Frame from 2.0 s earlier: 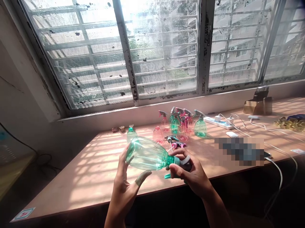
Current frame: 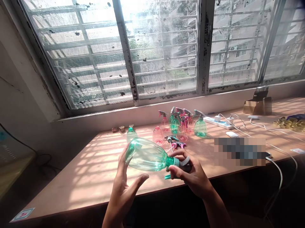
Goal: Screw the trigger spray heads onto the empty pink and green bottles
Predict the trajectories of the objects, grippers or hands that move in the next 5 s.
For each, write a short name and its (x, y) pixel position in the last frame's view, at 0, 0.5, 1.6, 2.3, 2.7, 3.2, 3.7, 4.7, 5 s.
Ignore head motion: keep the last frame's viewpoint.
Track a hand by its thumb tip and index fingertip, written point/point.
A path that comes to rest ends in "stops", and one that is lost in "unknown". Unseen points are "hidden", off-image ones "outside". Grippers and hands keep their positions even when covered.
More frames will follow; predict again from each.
left hand: (145, 171)/(130, 146) (145, 171)/(132, 147) (141, 172)/(130, 147) (139, 171)/(129, 151) (138, 167)/(131, 148) (136, 166)/(131, 158) (136, 170)/(130, 153) (142, 168)/(132, 150) (137, 166)/(131, 151)

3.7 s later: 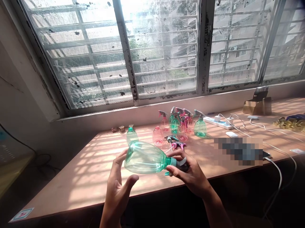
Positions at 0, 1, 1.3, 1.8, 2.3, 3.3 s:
green translucent bottle: (145, 158) (148, 154) (147, 157) (146, 159) (147, 158) (142, 167)
grey and green trigger spray head: (180, 164) (183, 162) (182, 163) (181, 168) (180, 164) (170, 165)
left hand: (136, 170)/(130, 153) (141, 168)/(132, 149) (137, 166)/(131, 151) (133, 164)/(132, 153) (133, 162)/(133, 151) (124, 158)/(130, 152)
right hand: (167, 168)/(168, 159) (169, 164)/(170, 156) (169, 164)/(170, 158) (166, 174)/(170, 163) (166, 171)/(169, 162) (176, 156)/(164, 160)

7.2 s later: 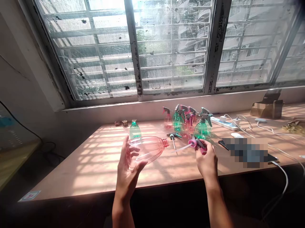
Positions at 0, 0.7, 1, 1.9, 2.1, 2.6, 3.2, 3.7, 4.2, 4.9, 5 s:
pink translucent bottle: (148, 149) (151, 154) (156, 149) (161, 153) (162, 155) (158, 150) (160, 142) (160, 144) (160, 145) (158, 145) (161, 143)
grey and pink trigger spray head: (198, 144) (216, 142) (193, 145) (201, 158) (200, 157) (197, 158) (199, 154) (200, 155) (199, 158) (198, 156) (202, 155)
left hand: (144, 158)/(127, 137) (148, 161)/(131, 136) (158, 162)/(135, 135) (158, 166)/(146, 140) (158, 167)/(144, 139) (155, 160)/(140, 138) (152, 156)/(144, 138) (147, 155)/(143, 139) (152, 156)/(140, 137) (149, 156)/(140, 137) (152, 157)/(142, 138)
right hand: (197, 145)/(200, 141) (213, 144)/(220, 139) (189, 147)/(194, 138) (185, 161)/(184, 150) (186, 157)/(183, 150) (181, 160)/(180, 152) (184, 154)/(183, 146) (184, 157)/(183, 149) (179, 162)/(181, 151) (181, 157)/(180, 151) (185, 154)/(182, 150)

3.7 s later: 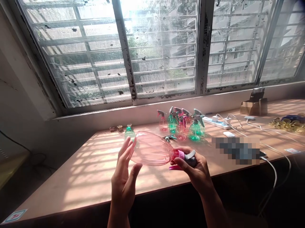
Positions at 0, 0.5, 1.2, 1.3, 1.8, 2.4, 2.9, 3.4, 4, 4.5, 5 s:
pink translucent bottle: (151, 149) (150, 151) (149, 150) (152, 148) (150, 151) (151, 150) (151, 150) (149, 151) (147, 151) (148, 152) (146, 154)
right hand: (175, 160)/(175, 152) (171, 166)/(173, 155) (173, 161)/(172, 154) (176, 158)/(174, 153) (173, 161)/(172, 154) (174, 159)/(173, 153) (175, 159)/(174, 153) (171, 162)/(171, 155) (170, 162)/(169, 156) (171, 162)/(170, 154) (168, 166)/(169, 156)

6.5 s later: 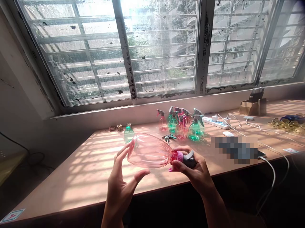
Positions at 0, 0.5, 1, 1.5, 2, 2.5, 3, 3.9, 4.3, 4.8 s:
grey and pink trigger spray head: (187, 159) (189, 158) (187, 159) (184, 160) (182, 162) (185, 161) (188, 159) (183, 160) (184, 160) (186, 161)
left hand: (145, 167)/(132, 146) (146, 164)/(134, 144) (143, 165)/(133, 146) (139, 162)/(134, 148) (139, 163)/(132, 145) (142, 166)/(132, 146) (143, 168)/(134, 146) (139, 163)/(131, 146) (137, 164)/(130, 145) (136, 164)/(130, 148)
right hand: (173, 161)/(173, 154) (175, 160)/(175, 152) (173, 161)/(173, 153) (170, 163)/(171, 154) (167, 167)/(169, 156) (170, 165)/(171, 155) (173, 163)/(173, 155) (169, 165)/(170, 154) stops

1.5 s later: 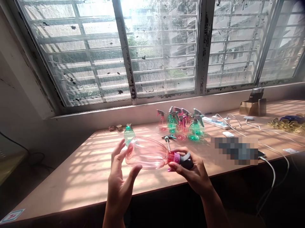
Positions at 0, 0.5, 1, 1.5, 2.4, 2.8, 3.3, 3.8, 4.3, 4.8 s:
left hand: (139, 162)/(134, 148) (138, 163)/(132, 145) (142, 166)/(132, 146) (143, 168)/(134, 146) (138, 163)/(131, 146) (137, 164)/(130, 146) (135, 164)/(130, 149) (139, 166)/(130, 145) (143, 167)/(132, 146) (141, 164)/(134, 146)

